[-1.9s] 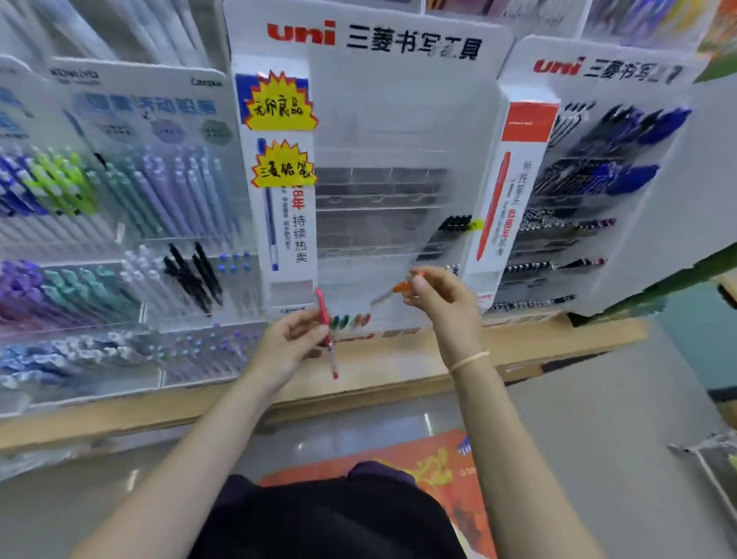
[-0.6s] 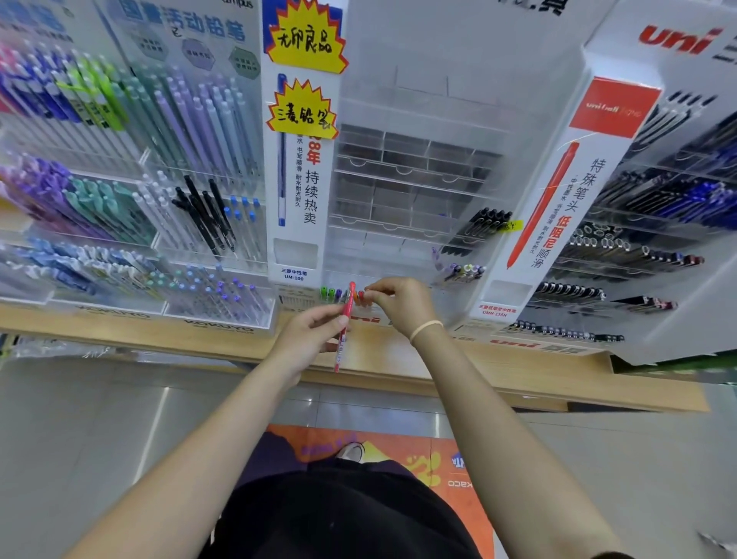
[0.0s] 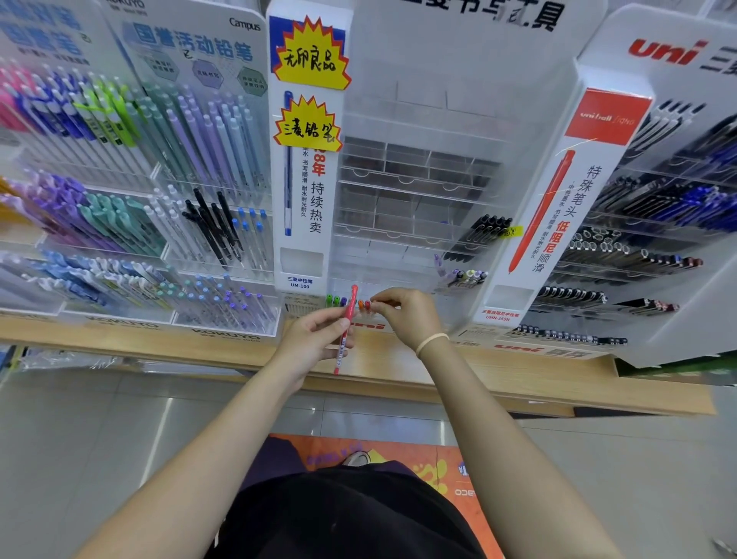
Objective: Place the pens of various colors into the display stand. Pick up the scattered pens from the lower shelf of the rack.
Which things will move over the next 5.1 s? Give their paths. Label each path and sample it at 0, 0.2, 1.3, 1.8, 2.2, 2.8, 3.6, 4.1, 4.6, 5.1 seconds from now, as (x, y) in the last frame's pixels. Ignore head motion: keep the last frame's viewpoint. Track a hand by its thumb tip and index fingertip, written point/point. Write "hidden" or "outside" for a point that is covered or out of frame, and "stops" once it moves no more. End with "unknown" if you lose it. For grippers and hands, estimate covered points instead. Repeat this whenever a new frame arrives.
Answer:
pink-red gel pen: (347, 325) (348, 325) (377, 305) (380, 307) (379, 309) (379, 309) hidden hidden hidden hidden
left hand: (347, 322)/(353, 310) (348, 321)/(354, 309) (373, 332)/(368, 297) (372, 335)/(368, 297) (374, 336)/(369, 295) (445, 460)/(441, 437) (474, 376)/(454, 347) (489, 370)/(463, 338) (494, 377)/(473, 347) (496, 382)/(488, 365)
right hand: (374, 303)/(373, 302) (375, 303)/(376, 303) (380, 303)/(379, 296) (384, 303)/(381, 303) (411, 312)/(409, 310) (478, 482)/(487, 475) (461, 396)/(507, 391) (467, 394)/(511, 383) (469, 394)/(511, 383) (472, 393)/(504, 378)

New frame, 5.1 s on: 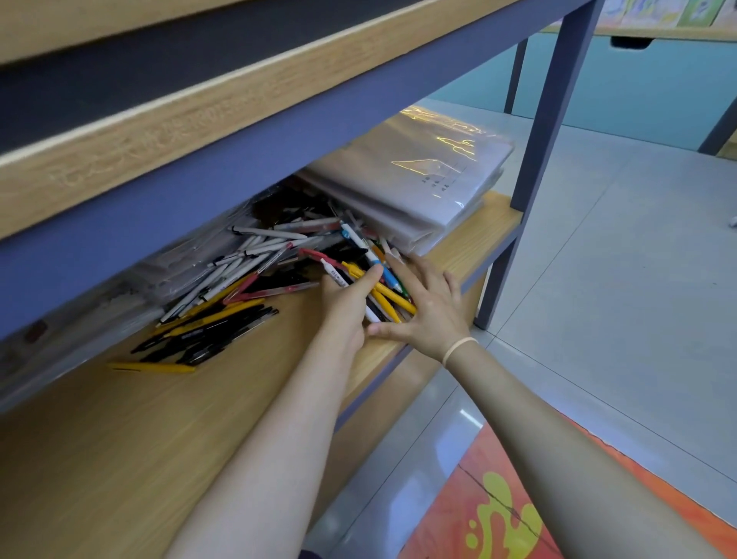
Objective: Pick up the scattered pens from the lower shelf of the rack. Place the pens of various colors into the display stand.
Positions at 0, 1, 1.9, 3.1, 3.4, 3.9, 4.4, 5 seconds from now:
bunch of assorted pens: (371, 288) (369, 314) (288, 437) (405, 436) (461, 418) hidden hidden hidden
blue and white pen: (374, 260) (368, 283) (284, 422) (425, 441) (520, 383) hidden hidden hidden
orange-capped gel pen: hidden hidden (323, 474) (436, 412) (492, 382) hidden hidden hidden
pink-red gel pen: (325, 259) (315, 265) (242, 376) (403, 396) (439, 343) hidden hidden hidden
yellow retractable pen: hidden hidden (302, 481) (390, 471) (472, 517) hidden hidden hidden
left hand: (386, 268)/(359, 267) (377, 287)/(364, 282) (297, 410)/(308, 389) (436, 403)/(435, 394) (516, 360)/(507, 348) unknown
right hand: (367, 323)/(390, 254) (369, 309)/(373, 278) (300, 399)/(292, 385) (391, 343)/(391, 341) (484, 253)/(466, 254) unknown

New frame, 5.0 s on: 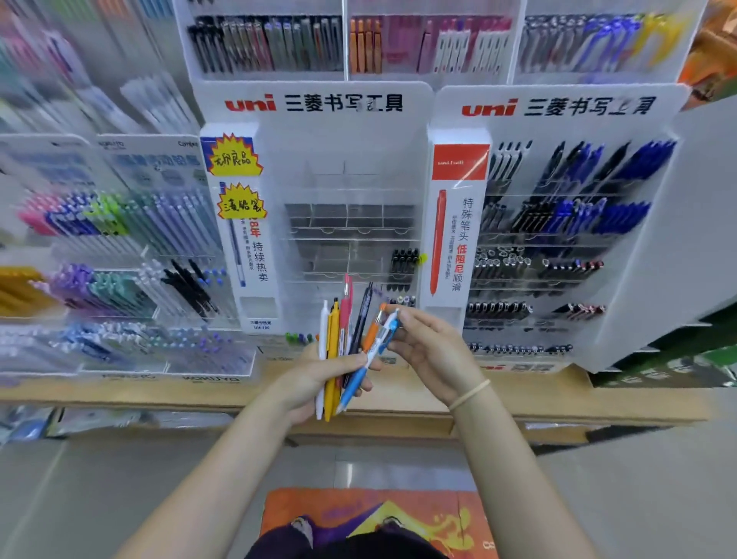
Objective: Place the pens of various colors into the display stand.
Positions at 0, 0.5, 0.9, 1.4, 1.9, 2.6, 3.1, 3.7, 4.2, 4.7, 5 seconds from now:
bunch of assorted pens: (346, 352) (258, 300) (221, 276) (227, 261) (220, 257) (247, 284) (279, 342) (278, 355) (280, 356) (291, 353) (297, 348)
blue and white pen: (370, 361) (339, 247) (283, 186) (275, 209) stops
orange-capped gel pen: (370, 337) (281, 283) (242, 263) (246, 252) (244, 244) (307, 250) (339, 318) (337, 332) stops
pink-red gel pen: (346, 317) (243, 269) (205, 241) (211, 231) (201, 227) (239, 247) (280, 306) (275, 321) (277, 322) (302, 317) (311, 309)
white retractable pen: hidden hidden hidden hidden hidden hidden (291, 322) (290, 335) (294, 335) (313, 339) (320, 331)
black retractable pen: (360, 326) (266, 278) (229, 255) (235, 240) (232, 236) (263, 264) (298, 327) (299, 337) (301, 338) (314, 352) (316, 352)
yellow retractable pen: hidden hidden hidden hidden hidden hidden (286, 323) (284, 335) (286, 337) (306, 337) (312, 330)
yellow retractable pen: (332, 361) (254, 319) (218, 296) (220, 282) (215, 279) (246, 302) (272, 361) (271, 377) (273, 376) (275, 370) (282, 365)
left hand: (366, 358)/(373, 349) (280, 299)/(285, 299) (241, 273)/(251, 277) (244, 260)/(256, 261) (240, 259)/(253, 257) (272, 279)/(277, 284) (300, 338)/(299, 354) (296, 347)/(298, 356) (298, 348)/(305, 354) (311, 353)/(323, 356) (316, 349)/(322, 348)
right hand: (397, 313)/(379, 310) (362, 215)/(358, 213) (297, 172)/(290, 165) (270, 193)/(272, 192) (266, 181)/(267, 185) (325, 222)/(310, 219) (349, 314)/(343, 305) (341, 327)/(338, 325) (341, 331)/(342, 332) (317, 290)/(307, 294) (330, 279)/(322, 282)

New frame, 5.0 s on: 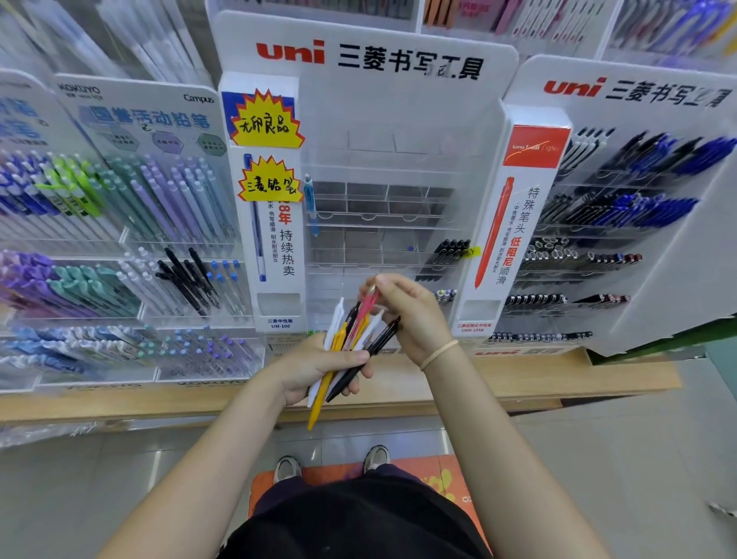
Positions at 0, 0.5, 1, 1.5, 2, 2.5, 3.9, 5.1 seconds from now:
bunch of assorted pens: (342, 355) (321, 363) (322, 365) (325, 362) (326, 361) (326, 359) (320, 292) outside
pink-red gel pen: (363, 313) (392, 314) (388, 318) (389, 312) (380, 330) (384, 330) (389, 334) hidden
white retractable pen: (367, 335) (333, 346) (333, 346) (336, 345) (337, 342) (335, 341) (424, 212) outside
black retractable pen: (364, 360) (338, 356) (340, 356) (342, 356) (344, 354) (343, 352) (342, 284) outside
yellow retractable pen: (358, 334) (324, 343) (325, 343) (328, 339) (330, 339) (328, 337) (325, 260) outside
black retractable pen: hidden (317, 331) (317, 331) (322, 331) (322, 330) (320, 327) (312, 246) outside
yellow retractable pen: (327, 376) (313, 385) (314, 388) (317, 384) (319, 382) (318, 378) (313, 316) outside
left hand: (368, 357)/(368, 353) (339, 356)/(343, 354) (340, 355)/(345, 353) (344, 353)/(349, 350) (345, 351)/(350, 349) (344, 349)/(349, 346) (348, 279)/(349, 268) outside
right hand: (381, 277)/(372, 281) (407, 306)/(406, 302) (391, 307)/(393, 305) (392, 304)/(394, 301) (379, 325)/(382, 328) (390, 322)/(388, 328) (449, 168)/(435, 161) outside

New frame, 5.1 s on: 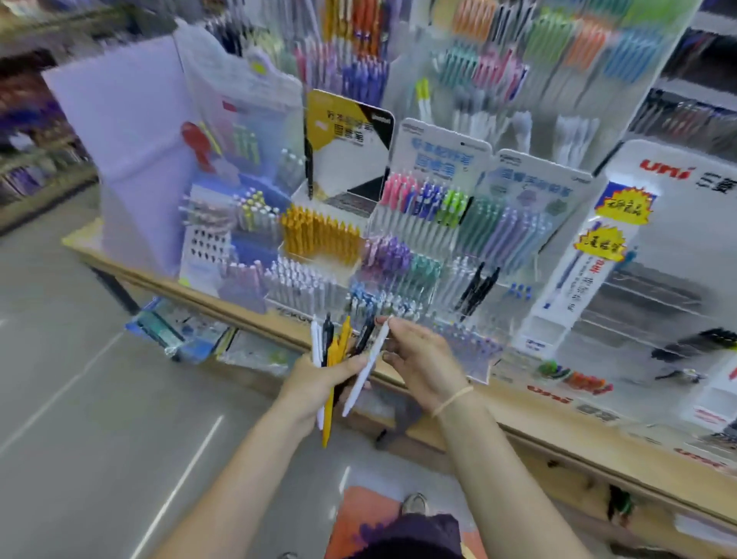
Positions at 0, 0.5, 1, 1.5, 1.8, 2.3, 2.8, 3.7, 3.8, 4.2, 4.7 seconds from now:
bunch of assorted pens: (332, 369) (251, 313) (247, 290) (242, 287) (243, 283) (255, 275) (247, 225) (254, 194) (253, 194) (255, 200) (254, 235)
white retractable pen: (366, 369) (327, 284) (316, 287) (310, 295) (309, 294) hidden hidden hidden hidden hidden hidden
black retractable pen: (357, 349) (269, 310) (271, 295) (269, 292) (271, 289) (284, 288) (325, 190) (314, 175) stops
yellow retractable pen: (342, 342) (258, 291) (260, 275) (257, 272) (258, 269) (273, 264) (264, 210) (267, 180) (267, 180) (274, 183) (312, 211)
black retractable pen: (327, 338) (244, 290) (248, 268) (247, 263) (248, 260) (265, 253) (263, 223) (260, 171) (263, 170) (273, 173) (271, 220)
yellow retractable pen: (330, 392) (250, 333) (240, 305) (232, 298) (232, 294) (244, 286) (245, 235) (249, 209) (249, 207) (252, 209) (247, 245)
left hand: (366, 352)/(349, 360) (272, 298)/(274, 308) (265, 279)/(273, 287) (259, 278)/(269, 285) (261, 276)/(270, 280) (272, 272)/(275, 284) (270, 204)/(280, 212) (271, 182)/(274, 187) (268, 179)/(279, 184) (274, 178)/(287, 196) (276, 227)/(271, 237)
right hand: (387, 320)/(372, 321) (350, 264)/(343, 261) (329, 282)/(329, 279) (316, 288)/(319, 288) (314, 294)/(314, 292) (302, 253)/(295, 255) (339, 174)/(336, 168) (312, 152)/(313, 153) (313, 154)/(314, 158) (290, 163)/(287, 165) (325, 197)/(330, 194)

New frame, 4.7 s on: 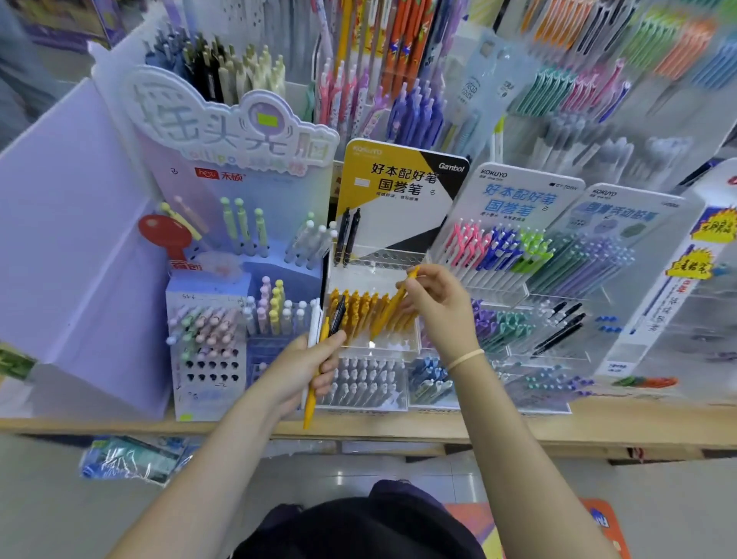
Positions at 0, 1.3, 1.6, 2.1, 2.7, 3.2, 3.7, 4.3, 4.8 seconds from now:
bunch of assorted pens: (319, 355) (311, 372) (312, 369) (319, 340) (327, 294) (324, 285) (328, 285) (324, 292) (348, 330)
yellow retractable pen: (393, 304) (370, 320) hidden hidden hidden hidden hidden hidden hidden
black retractable pen: (334, 326) (335, 352) (340, 345) (392, 270) (385, 231) (386, 226) (377, 229) (364, 237) (364, 237)
yellow retractable pen: (316, 373) (309, 386) (312, 380) (325, 340) (332, 286) (329, 276) (333, 276) (330, 278) (360, 317)
left hand: (347, 337)/(342, 350) (330, 355)/(339, 351) (338, 353)/(342, 346) (341, 314)/(357, 311) (342, 278)/(358, 281) (338, 270)/(354, 273) (342, 270)/(357, 274) (340, 279)/(358, 281) (363, 318)/(377, 326)
right hand: (409, 283)/(410, 276) (366, 326)/(371, 319) (370, 312)/(362, 318) (420, 257)/(418, 251) (399, 219)/(399, 210) (400, 218)/(399, 209) (386, 218)/(385, 210) (373, 237)/(372, 241) (379, 284)/(375, 294)

